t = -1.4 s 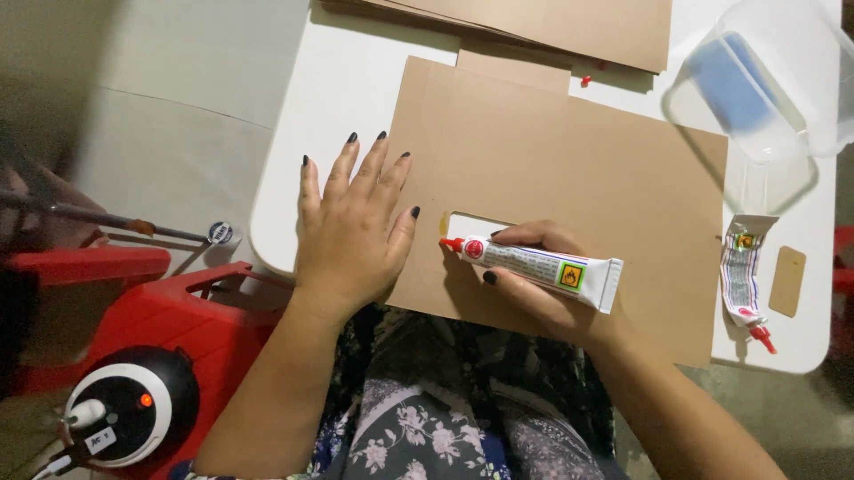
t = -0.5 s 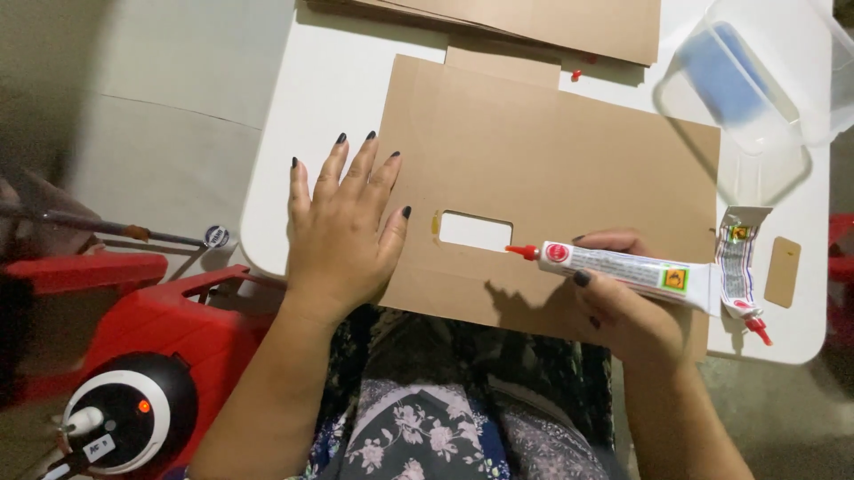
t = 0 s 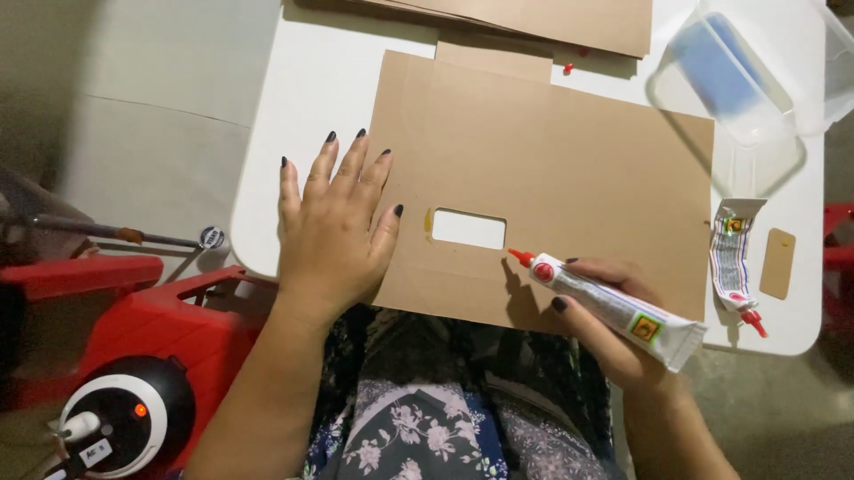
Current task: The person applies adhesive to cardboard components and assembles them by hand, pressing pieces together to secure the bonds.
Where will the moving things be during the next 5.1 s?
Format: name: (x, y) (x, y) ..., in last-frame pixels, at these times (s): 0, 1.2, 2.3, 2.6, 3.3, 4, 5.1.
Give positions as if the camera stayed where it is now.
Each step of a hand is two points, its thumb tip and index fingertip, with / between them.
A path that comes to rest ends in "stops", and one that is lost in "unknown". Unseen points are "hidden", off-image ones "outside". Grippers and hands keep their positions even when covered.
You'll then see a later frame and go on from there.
full white glue tube with red nozzle: (611, 309) (386, 190) (400, 273) (426, 365) (416, 371) (406, 363) (388, 366)
flattened, crumpled glue tube: (731, 257) (725, 256) (618, 240) (597, 252) (582, 267) (573, 269) (631, 202)
left hand: (394, 212)/(388, 157) (412, 214)/(415, 175) (414, 311)/(424, 273) (419, 382)/(451, 363) (432, 374)/(420, 362) (418, 341)/(395, 354) (411, 339)/(386, 360)
right hand: (564, 307)/(574, 271) (733, 294)/(756, 280) (557, 224)/(547, 240) (550, 234)/(545, 241) (531, 234)/(538, 231) (522, 246)/(532, 230) (579, 225)/(559, 222)

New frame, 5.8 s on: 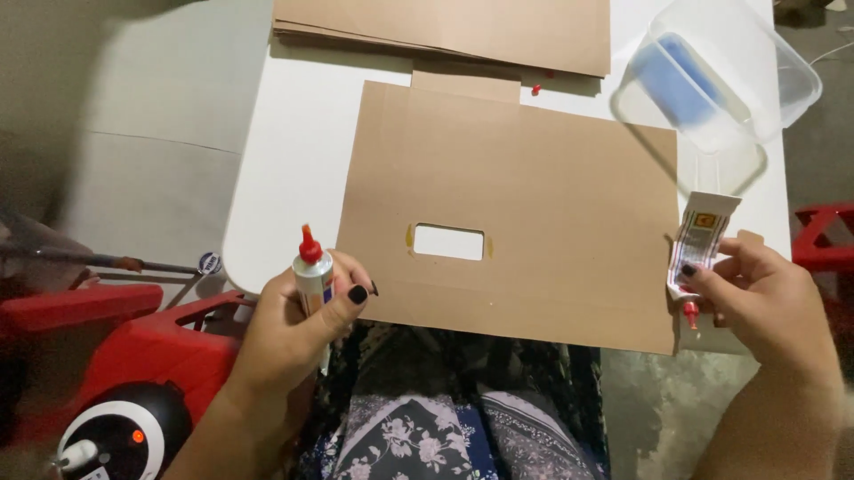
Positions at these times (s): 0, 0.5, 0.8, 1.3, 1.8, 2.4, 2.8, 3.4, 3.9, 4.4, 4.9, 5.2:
full white glue tube with red nozzle: (316, 296) (446, 290) (467, 291) (442, 293) (495, 328) (540, 340) (553, 357) (548, 354) (548, 351) (545, 361) (581, 365) (568, 368)
flattened, crumpled glue tube: (698, 249) (690, 238) (680, 243) stops
small rounded cardboard piece: (750, 243) (750, 243) (750, 243) (751, 256) (535, 278) (518, 281) (477, 293) (487, 302) (481, 305) (470, 306) (464, 316) (463, 323)
left hand: (358, 294)/(347, 306) (469, 285)/(484, 281) (492, 296)/(501, 284) (474, 297)/(472, 295) (531, 345)/(543, 302) (520, 341)/(533, 303) (466, 315)/(451, 256) (469, 327)/(477, 292) (473, 327)/(479, 290) (467, 328)/(472, 293) (470, 336)/(479, 298) (477, 343)/(486, 306)
right hand: (692, 271)/(687, 250) (682, 282)/(687, 276) (729, 279)/(766, 287) (746, 278)/(779, 276) (548, 319)/(556, 315) (529, 382)/(562, 323) (547, 370)/(544, 331) (537, 360)/(538, 322) (537, 370)/(537, 330) (550, 352)/(516, 325) (605, 379)/(568, 357) (594, 358)/(550, 324)

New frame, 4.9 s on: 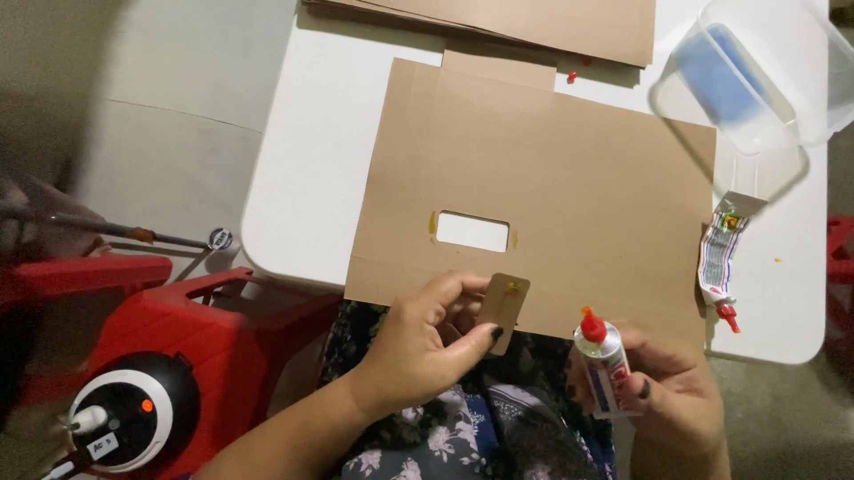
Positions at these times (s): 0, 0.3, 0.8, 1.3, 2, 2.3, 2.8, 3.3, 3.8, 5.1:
full white glue tube with red nozzle: (608, 369) (594, 371) (591, 365) (644, 379) (663, 348) (602, 334) (599, 350) (670, 222) (563, 163) (537, 172)
small rounded cardboard piece: (502, 313) (504, 321) (507, 324) (505, 329) (449, 277) (442, 274) (400, 250) (404, 237) (405, 230) (399, 229)
left hand: (493, 332)/(504, 293) (499, 339)/(510, 302) (499, 342)/(512, 306) (498, 344)/(516, 308) (446, 298)/(453, 256) (434, 292)/(447, 251) (391, 267)/(411, 228) (397, 252)/(414, 213) (395, 244)/(403, 207) (385, 242)/(402, 206)
right hand: (636, 386)/(593, 359) (624, 364)/(577, 324) (607, 382)/(567, 339) (672, 378)/(607, 376) (764, 422)/(672, 308) (642, 395)/(594, 296) (658, 453)/(584, 306) (701, 229)/(636, 197) (504, 175)/(511, 162) (485, 181)/(492, 172)

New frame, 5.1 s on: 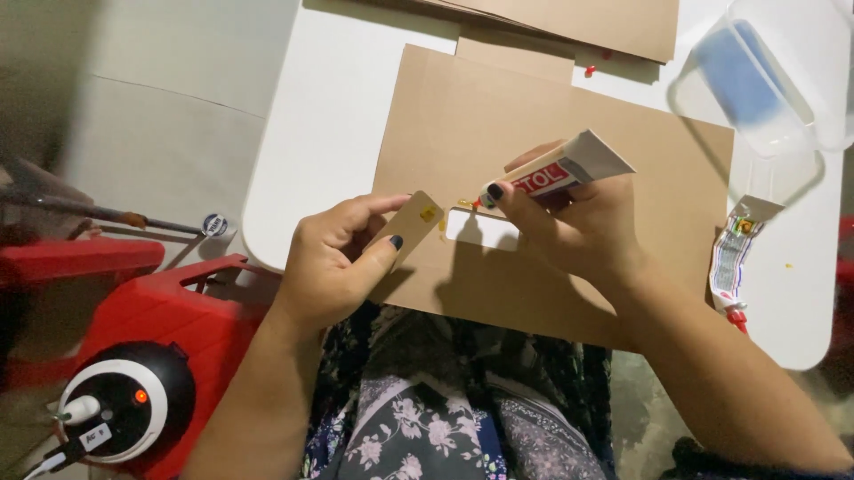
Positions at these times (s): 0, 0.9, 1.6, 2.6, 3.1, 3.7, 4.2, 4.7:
full white glue tube with red nozzle: (554, 173) (599, 177) (619, 192) (585, 222) (568, 223) (526, 224) (555, 225) (584, 235)
small rounded cardboard piece: (407, 228) (410, 231) (410, 229) (423, 243) (419, 240) (407, 238) (412, 252) (422, 258)
left hand: (392, 241)/(411, 204) (395, 240)/(413, 205) (395, 240)/(413, 203) (402, 251)/(427, 218) (394, 248)/(423, 217) (392, 254)/(417, 219) (394, 266)/(424, 232) (398, 264)/(431, 234)
right hand: (499, 181)/(506, 171) (541, 188)/(550, 179) (560, 196)/(567, 188) (525, 232)/(531, 203) (493, 236)/(500, 212) (464, 239)/(471, 216) (504, 240)/(510, 227) (523, 246)/(528, 233)

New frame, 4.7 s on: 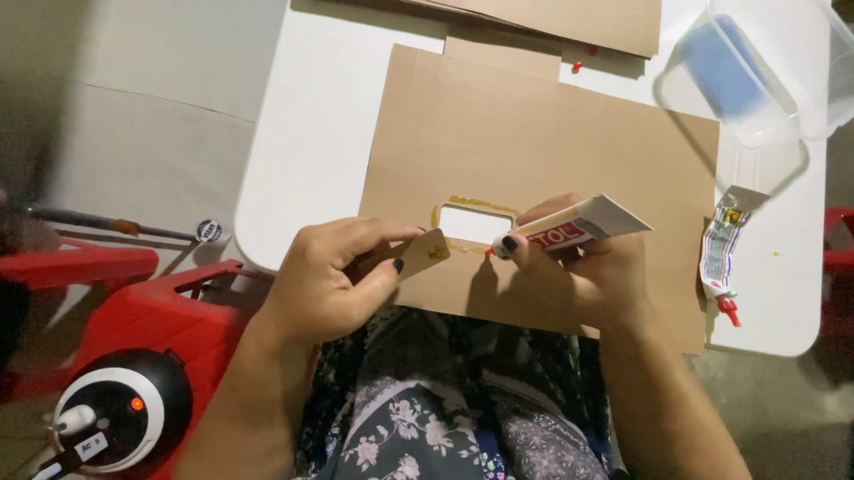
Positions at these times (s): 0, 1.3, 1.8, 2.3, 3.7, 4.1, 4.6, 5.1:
full white glue tube with red nozzle: (571, 229) (577, 172) (531, 166) (504, 167) (799, 316) (810, 314) (651, 319) (587, 312)
small rounded cardboard piece: (412, 256) (396, 266) (394, 266) (390, 266) (313, 222) (316, 223) (326, 222) (326, 222)
left hand: (388, 263)/(421, 232) (371, 261)/(404, 257) (371, 263)/(402, 256) (369, 262)/(400, 257) (298, 231)/(297, 206) (301, 232)/(283, 197) (685, 383)/(697, 299) (627, 351)/(652, 283)
right hand: (512, 241)/(517, 228) (516, 190)/(522, 175) (475, 185)/(485, 184) (445, 189)/(454, 188) (775, 306)/(839, 289) (801, 309)/(849, 298) (655, 371)/(673, 333) (765, 214)/(779, 175)

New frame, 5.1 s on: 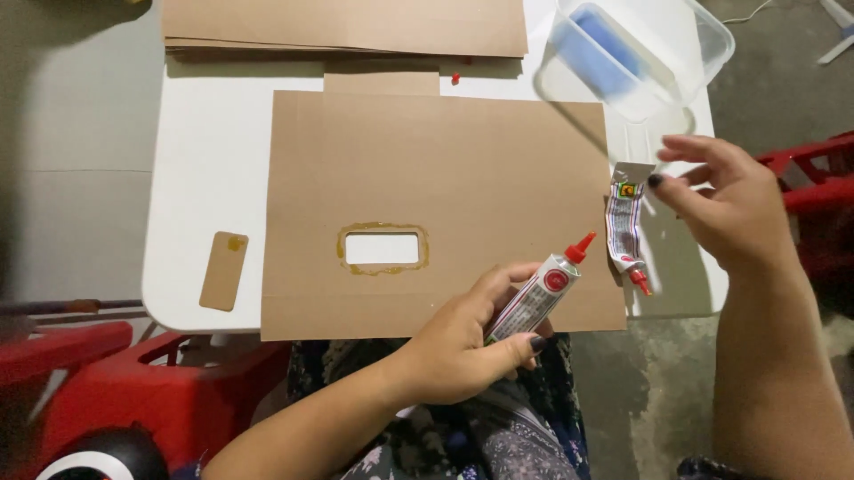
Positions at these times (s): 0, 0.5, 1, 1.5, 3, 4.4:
full white glue tube with red nozzle: (531, 304) (515, 310) (522, 300) (531, 276) (667, 247) (667, 247)
flattened, crumpled glue tube: (624, 220) (705, 170) (675, 180) stops
small clear plastic film: hidden hidden hidden hidden (617, 64) (388, 242)
left hand: (531, 342)/(547, 271) (522, 345)/(531, 270) (526, 335)/(519, 253) (529, 334)/(513, 238) (191, 215)/(172, 175) (339, 231)/(347, 216)
right hand: (658, 182)/(664, 143) (737, 175)/(756, 154) (650, 247)/(660, 229) (522, 284)/(539, 241) (634, 42)/(642, 52) (438, 224)/(422, 214)

